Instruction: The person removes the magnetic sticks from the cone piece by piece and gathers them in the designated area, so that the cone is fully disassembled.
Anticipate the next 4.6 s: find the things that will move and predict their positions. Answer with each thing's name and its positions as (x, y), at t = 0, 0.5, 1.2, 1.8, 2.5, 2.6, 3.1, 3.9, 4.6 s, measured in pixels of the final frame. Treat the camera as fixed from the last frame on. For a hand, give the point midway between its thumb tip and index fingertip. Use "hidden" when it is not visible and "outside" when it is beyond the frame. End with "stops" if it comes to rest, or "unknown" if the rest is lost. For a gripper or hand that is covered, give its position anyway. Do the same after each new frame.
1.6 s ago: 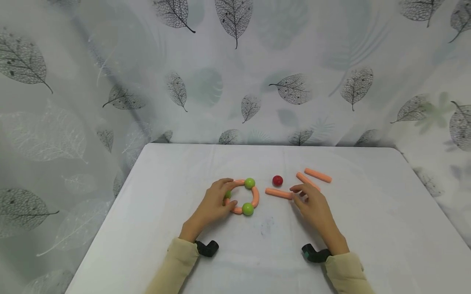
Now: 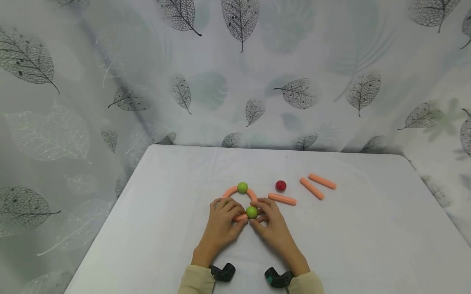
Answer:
green magnetic ball: (252, 212) (252, 213) (253, 214) (268, 206) (275, 206) (276, 205) (276, 205) (279, 209) (279, 209)
left hand: (249, 217) (249, 217) (249, 215) (250, 215) (248, 215) (248, 215) (241, 210) (231, 214) (233, 216)
right hand: (253, 213) (252, 214) (254, 215) (269, 207) (278, 207) (279, 206) (276, 203) (247, 215) (242, 223)

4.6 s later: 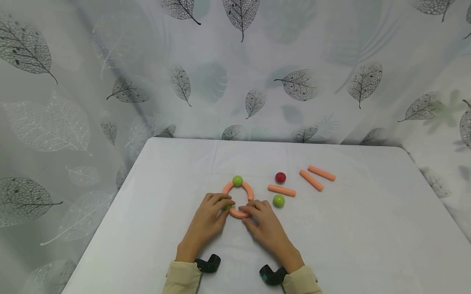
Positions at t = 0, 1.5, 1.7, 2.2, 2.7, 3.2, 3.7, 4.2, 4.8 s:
green magnetic ball: (238, 180) (233, 180) (233, 181) (232, 181) (232, 183) (232, 185) (232, 185) (233, 188) (234, 194)
green magnetic ball: (227, 206) (227, 206) (227, 207) (228, 208) (231, 210) (233, 212) (233, 212) (236, 216) (237, 223)
curved orange stick: (238, 215) (283, 191) (296, 191) (302, 195) (300, 197) stops
curved orange stick: (227, 188) (224, 188) (224, 189) (224, 190) (225, 192) (226, 192) (226, 197) (227, 202) (229, 209)
left hand: (234, 208) (232, 209) (232, 209) (234, 210) (237, 212) (235, 207) (229, 194) stops
right hand: (243, 215) (289, 196) (299, 195) (305, 197) (303, 198) (304, 197) (284, 190) (248, 190) (245, 194)

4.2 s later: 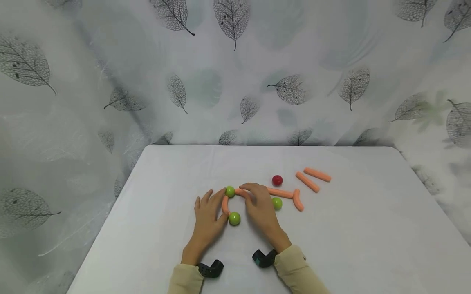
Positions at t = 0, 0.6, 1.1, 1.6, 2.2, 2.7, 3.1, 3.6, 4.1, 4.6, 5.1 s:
green magnetic ball: (230, 192) (231, 198) (230, 201) (230, 202) (231, 204) (230, 203) (228, 201) (225, 198) stops
green magnetic ball: (234, 219) (235, 226) (229, 232) (228, 232) (224, 234) (224, 233) (223, 232) (220, 230) stops
curved orange stick: (242, 193) (246, 199) (243, 205) (243, 206) (244, 206) (244, 204) (243, 193) (239, 185) stops
curved orange stick: (224, 205) (226, 213) (224, 215) (223, 215) (222, 215) (222, 215) (220, 214) (218, 212) stops
right hand: (245, 193) (242, 197) (237, 202) (237, 202) (238, 203) (237, 200) (239, 188) (238, 183) (237, 182) (224, 194) (226, 198)

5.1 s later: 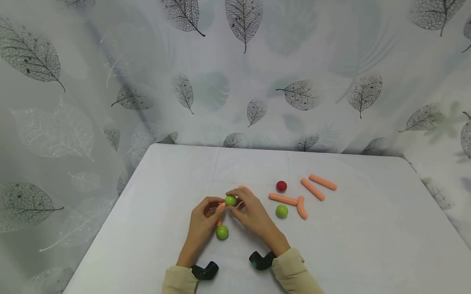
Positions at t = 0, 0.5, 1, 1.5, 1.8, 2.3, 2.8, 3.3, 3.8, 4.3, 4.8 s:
green magnetic ball: (231, 200) (234, 201) (236, 204) (238, 202) (248, 188) (256, 180) stops
green magnetic ball: (222, 233) (223, 234) (221, 235) (219, 235) (221, 232) (229, 226) (233, 218) (238, 213) (247, 221) (251, 233) (250, 237)
curved orange stick: (220, 214) (222, 215) (222, 216) (221, 215) (219, 213) (219, 213) (219, 210) (222, 209) (232, 215) (237, 222) (235, 225)
left hand: (227, 205) (230, 206) (231, 208) (231, 208) (226, 204) (222, 202) (218, 201) (221, 201) (231, 205) (239, 211) (240, 213)
right hand: (229, 202) (233, 203) (235, 208) (238, 204) (246, 189) (256, 180) (257, 181) (249, 192) (248, 222) (246, 232) (245, 236)

